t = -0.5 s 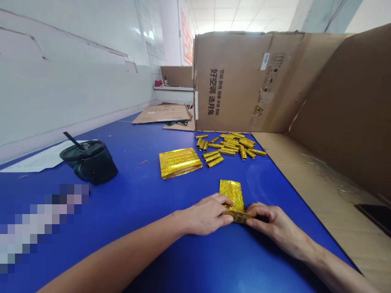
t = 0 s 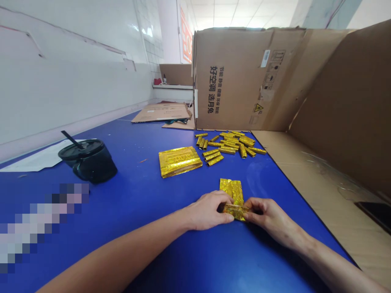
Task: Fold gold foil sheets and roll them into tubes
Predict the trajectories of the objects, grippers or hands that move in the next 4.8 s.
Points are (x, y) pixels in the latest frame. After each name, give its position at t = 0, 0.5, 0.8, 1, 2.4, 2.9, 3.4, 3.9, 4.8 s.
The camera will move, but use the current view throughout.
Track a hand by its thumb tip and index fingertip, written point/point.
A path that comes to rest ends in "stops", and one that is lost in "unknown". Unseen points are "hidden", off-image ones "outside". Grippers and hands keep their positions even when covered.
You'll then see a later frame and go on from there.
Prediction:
folded gold foil sheet: (232, 200) (232, 200) (231, 200) (232, 199) (231, 201) (231, 200) (232, 203) (235, 202) (241, 208)
left hand: (232, 219)/(235, 210) (230, 213)/(231, 214) (231, 213)/(229, 213) (232, 214)/(225, 213) (227, 218)/(233, 208) (226, 217)/(231, 202) (225, 217)/(224, 206) (232, 224)/(229, 212) (235, 263)/(233, 211)
right hand: (242, 214)/(244, 217) (241, 214)/(242, 213) (241, 214)/(240, 212) (242, 215)/(239, 214) (245, 215)/(243, 218) (244, 222)/(229, 217) (254, 268)/(239, 221) (226, 268)/(231, 219) (228, 281)/(224, 226)

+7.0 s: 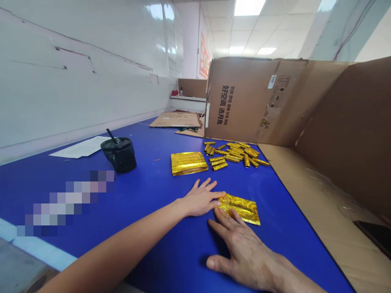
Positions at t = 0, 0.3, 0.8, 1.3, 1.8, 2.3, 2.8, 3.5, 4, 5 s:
folded gold foil sheet: (238, 209) (230, 207) (224, 207) (225, 221) (226, 222) (225, 222) (225, 223) (224, 214) stops
right hand: (209, 258)/(208, 220) (226, 201)/(219, 201) (223, 206)/(216, 199) (226, 217)/(226, 202) (230, 210)/(225, 198) (231, 217)/(226, 202) (226, 218)/(221, 200) (233, 223)/(228, 196) (232, 223)/(227, 200) (235, 237)/(228, 198)

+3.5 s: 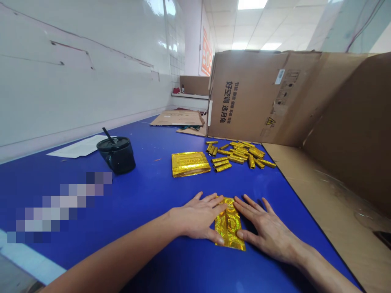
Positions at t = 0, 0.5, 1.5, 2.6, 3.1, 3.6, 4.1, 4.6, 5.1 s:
folded gold foil sheet: (229, 223) (229, 224) (228, 222) (228, 212) stops
right hand: (238, 234)/(232, 202) (238, 234)/(232, 206) (241, 250)/(233, 205) (240, 215)/(243, 225) (236, 212)/(239, 220) (238, 213)/(240, 221) stops

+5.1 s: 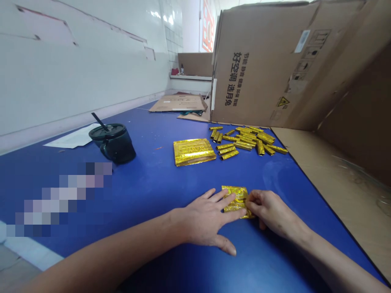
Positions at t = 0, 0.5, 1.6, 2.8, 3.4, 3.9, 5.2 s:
left hand: (239, 258)/(246, 211) (240, 258)/(245, 211) (236, 264)/(245, 211) (229, 252)/(239, 210) (227, 255)/(237, 214) (239, 246)/(237, 219) unknown
right hand: (249, 204)/(249, 209) (251, 203)/(254, 203) (251, 233)/(248, 214) (245, 254)/(235, 215) (250, 252)/(243, 213) (258, 201)/(244, 186) (246, 207)/(238, 192)

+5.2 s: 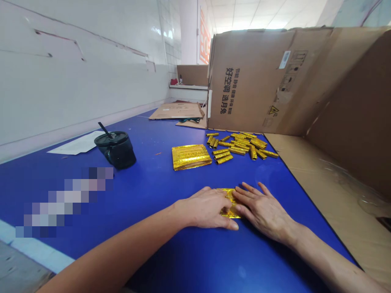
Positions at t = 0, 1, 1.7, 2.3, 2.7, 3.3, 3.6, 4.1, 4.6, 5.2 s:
folded gold foil sheet: (230, 203) (234, 205) (232, 204) (236, 208) (235, 208) (233, 207) (236, 209) stops
right hand: (238, 206)/(231, 193) (246, 206)/(236, 190) (236, 211)/(232, 190) (242, 202)/(232, 189) (241, 201)/(232, 186) (240, 213)/(231, 192) (242, 203)/(231, 192) (237, 189)/(235, 174) (217, 192)/(214, 178) unknown

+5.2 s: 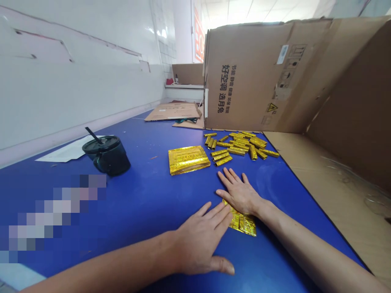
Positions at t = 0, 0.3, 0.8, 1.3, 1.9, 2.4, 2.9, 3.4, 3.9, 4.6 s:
folded gold foil sheet: (239, 219) (238, 217) (238, 217) (238, 215) (237, 217) (237, 215) (239, 214) stops
left hand: (240, 278)/(235, 215) (242, 292)/(236, 224) (253, 292)/(251, 233) (246, 269)/(251, 232) outside/(250, 234) (233, 231)/(239, 224) (232, 225)/(231, 229) (229, 223)/(229, 228) (232, 224)/(231, 225) (231, 226)/(232, 228)

